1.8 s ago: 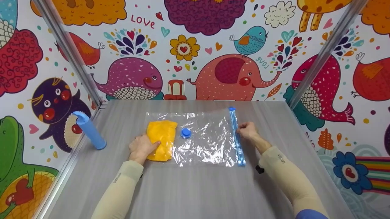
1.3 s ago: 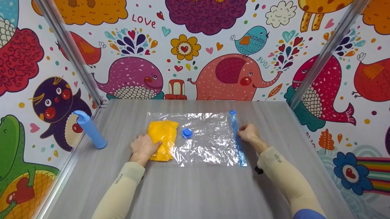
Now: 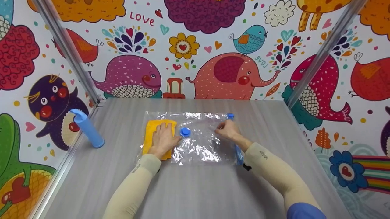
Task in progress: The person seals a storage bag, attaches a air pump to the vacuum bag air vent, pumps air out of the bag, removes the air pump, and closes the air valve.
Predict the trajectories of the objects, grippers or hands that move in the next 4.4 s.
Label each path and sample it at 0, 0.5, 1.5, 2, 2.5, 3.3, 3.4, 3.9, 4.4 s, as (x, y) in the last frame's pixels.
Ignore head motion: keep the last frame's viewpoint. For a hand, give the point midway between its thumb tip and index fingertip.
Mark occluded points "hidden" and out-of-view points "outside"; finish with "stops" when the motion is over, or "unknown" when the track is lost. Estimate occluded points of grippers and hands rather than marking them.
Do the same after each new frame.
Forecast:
left hand: (176, 133) (185, 135) (182, 140) stops
right hand: (216, 134) (199, 137) (188, 140) (188, 140) unknown

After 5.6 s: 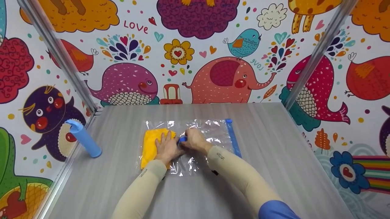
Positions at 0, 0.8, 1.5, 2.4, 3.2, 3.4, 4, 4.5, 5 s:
round blue valve cap: (183, 139) (183, 140) (183, 140) (184, 140) (184, 140) (184, 140) (184, 139) (187, 135) (194, 131)
right hand: (184, 143) (183, 144) (184, 144) (184, 144) (184, 144) (185, 144) (185, 142) (187, 139) (195, 136)

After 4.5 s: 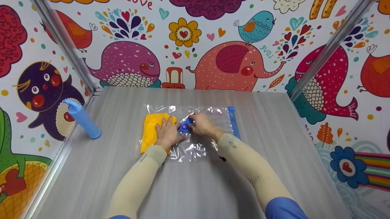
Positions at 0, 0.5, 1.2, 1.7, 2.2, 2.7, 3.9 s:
round blue valve cap: (188, 122) (196, 118) (209, 114) (223, 115) (236, 115) (251, 121) (267, 127)
right hand: (189, 126) (197, 123) (208, 118) (221, 118) (236, 119) (251, 123) (267, 131)

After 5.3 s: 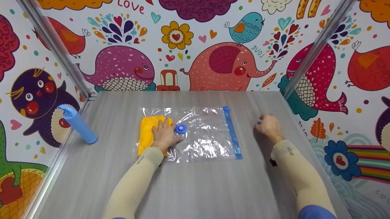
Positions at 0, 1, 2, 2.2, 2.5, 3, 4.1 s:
left hand: (179, 133) (178, 132) (151, 121) (140, 118) (124, 115) (101, 119) (79, 128)
right hand: (257, 124) (237, 121) (221, 125) (221, 126) (220, 127) (215, 129) (208, 135)

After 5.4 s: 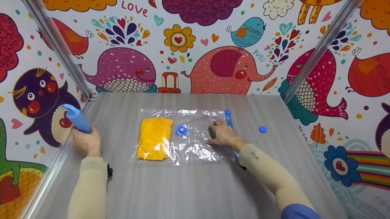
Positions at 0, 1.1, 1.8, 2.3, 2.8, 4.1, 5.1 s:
blue hand air pump: (82, 124) (99, 111) (122, 108) (137, 106) (151, 108) (181, 113) (185, 115)
left hand: (83, 127) (103, 115) (126, 114) (141, 113) (155, 114) (184, 119) (187, 122)
right hand: (207, 137) (207, 138) (207, 140) (200, 131) (196, 128) (185, 114) (183, 112)

